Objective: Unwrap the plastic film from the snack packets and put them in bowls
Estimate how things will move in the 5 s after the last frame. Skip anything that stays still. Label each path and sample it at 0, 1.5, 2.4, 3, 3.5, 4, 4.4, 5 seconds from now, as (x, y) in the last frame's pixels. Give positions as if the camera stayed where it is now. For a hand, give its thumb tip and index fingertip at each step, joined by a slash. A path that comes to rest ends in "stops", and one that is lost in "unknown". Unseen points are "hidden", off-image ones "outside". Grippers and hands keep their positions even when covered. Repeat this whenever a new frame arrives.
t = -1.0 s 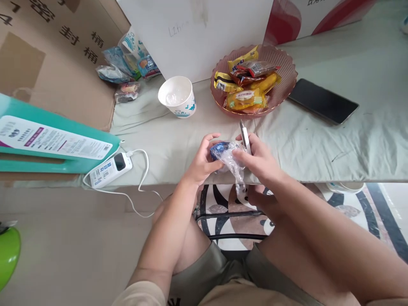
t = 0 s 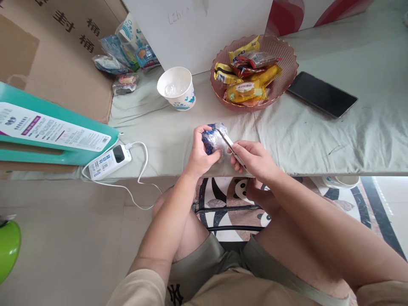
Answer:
blue snack packets: (212, 140) (222, 147) (216, 148) (224, 145) (225, 148) (220, 152) (231, 149) (301, 88)
clear plastic film: (217, 139) (206, 142) (203, 142) (205, 144) (206, 164) (209, 152) (211, 155) (212, 160)
white utility knife: (232, 149) (272, 134) stops
left hand: (226, 151)/(209, 131) (205, 136)/(205, 140) (194, 133)/(184, 136) (173, 139)/(169, 141) (192, 141)/(203, 137) (203, 137)/(205, 143) (198, 132)/(200, 141) (186, 130)/(187, 140)
right hand: (224, 145)/(228, 157) (224, 159)/(216, 139) (231, 155)/(227, 148) (246, 153)/(238, 156) (234, 160)/(228, 143) (225, 159)/(218, 152) (222, 160)/(221, 141) (282, 85)/(299, 77)

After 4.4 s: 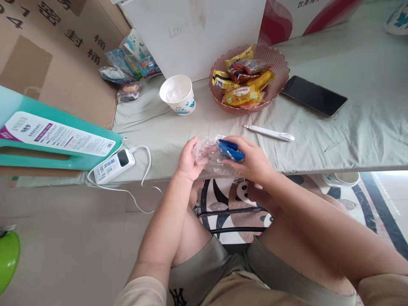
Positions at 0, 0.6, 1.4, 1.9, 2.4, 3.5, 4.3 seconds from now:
blue snack packets: (231, 150) (293, 91) (275, 84) stops
clear plastic film: (212, 156) (213, 161) (220, 158) (213, 147) (213, 147) (223, 146) (224, 150)
left hand: (199, 135)/(201, 143) (188, 133)/(189, 142) (177, 133)/(190, 133) (180, 130)/(182, 136) (180, 132)/(181, 134) (196, 152)/(193, 147) (176, 132)/(183, 143)
right hand: (223, 161)/(221, 142) (275, 89)/(290, 81) (238, 142)/(234, 151) (251, 131)/(244, 141) (244, 134)/(240, 142) (259, 130)/(259, 134) (266, 130)/(268, 118)

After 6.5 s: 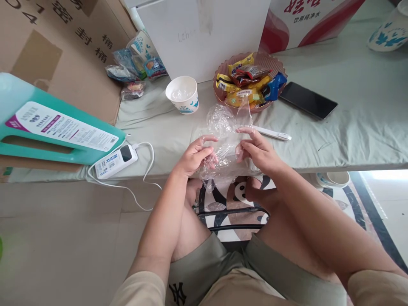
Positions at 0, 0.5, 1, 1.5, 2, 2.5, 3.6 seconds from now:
clear plastic film: (224, 144) (220, 163) (223, 148) (224, 145) (223, 147) (223, 147) (229, 148)
left hand: (216, 149)/(218, 143) (207, 143)/(209, 151) (213, 150)/(209, 137) (213, 144)/(214, 140) (217, 145)/(212, 140) (214, 146)/(212, 143) (233, 155)/(227, 139)
right hand: (238, 142)/(234, 135) (245, 136)/(242, 149) (233, 146)/(241, 147) (237, 140)/(239, 135) (232, 146)/(236, 143) (235, 146)/(232, 138) (231, 155)/(234, 154)

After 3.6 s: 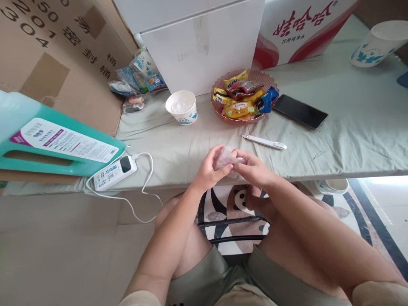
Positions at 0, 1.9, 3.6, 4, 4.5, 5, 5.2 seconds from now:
white utility knife: (265, 142) (265, 142) (256, 143) (229, 151) (226, 155) (250, 143) (253, 140)
pink and brown snack packets: (134, 104) (135, 103) (198, 145) (206, 145) (210, 143) (203, 146) (202, 146)
clear plastic film: (134, 104) (135, 103) (198, 145) (206, 145) (210, 143) (203, 146) (202, 146)
left hand: (232, 166)/(226, 150) (145, 110)/(140, 105) (201, 152)/(194, 139) (209, 155)/(204, 137) (214, 154)/(205, 136) (200, 150)/(190, 138) (201, 149)/(196, 143)
right hand: (230, 165)/(233, 164) (227, 158)/(229, 165) (256, 145)/(256, 141) (231, 151)/(230, 159) (225, 155)/(230, 167) (250, 145)/(249, 148) (254, 143)/(254, 144)

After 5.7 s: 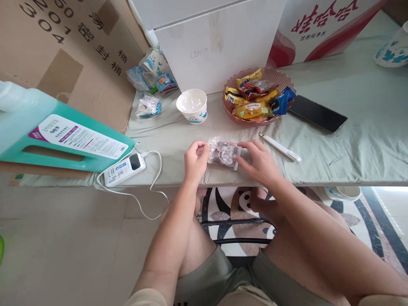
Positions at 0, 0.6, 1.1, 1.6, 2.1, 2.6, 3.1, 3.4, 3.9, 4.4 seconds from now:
pink and brown snack packets: (226, 154) (226, 153) (227, 145) (230, 151) (231, 150) (233, 156) (224, 158) (224, 156) (225, 157) (227, 154)
clear plastic film: (220, 152) (218, 152) (223, 145) (222, 153) (226, 153) (227, 159) (218, 155) (219, 159) (221, 159) (221, 164)
left hand: (209, 145)/(208, 148) (209, 145)/(204, 142) (194, 143)/(191, 145) (204, 152)/(206, 151) (209, 163)/(210, 167) (217, 167)/(217, 156) (206, 145)/(204, 151) (215, 162)/(210, 152) (212, 171)/(209, 145) (217, 157)/(217, 157)
right hand: (239, 156)/(236, 146) (232, 159)/(230, 154) (267, 139)/(266, 142) (245, 152)/(242, 151) (252, 164)/(247, 165) (249, 162)/(245, 148) (235, 170)/(221, 150) (235, 165)/(225, 147) (242, 165)/(227, 150) (235, 168)/(228, 147)

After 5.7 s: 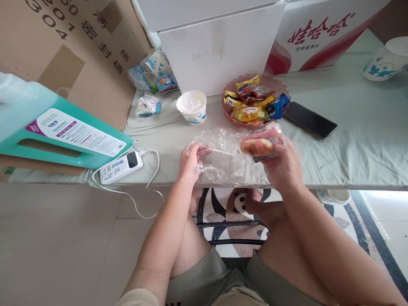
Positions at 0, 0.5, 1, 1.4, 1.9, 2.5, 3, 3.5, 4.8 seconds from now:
pink and brown snack packets: hidden (279, 84) (252, 99) stops
clear plastic film: (223, 158) (226, 161) (222, 168) (228, 165) (227, 152) (225, 154) (231, 151) (230, 151) (226, 163)
left hand: (202, 141)/(200, 146) (206, 143)/(203, 147) (196, 138)/(199, 152) (198, 137)/(196, 150) (187, 132)/(190, 143) (199, 145)/(201, 142) (206, 154)/(202, 149) (201, 147)/(199, 146) (194, 145)/(189, 146)

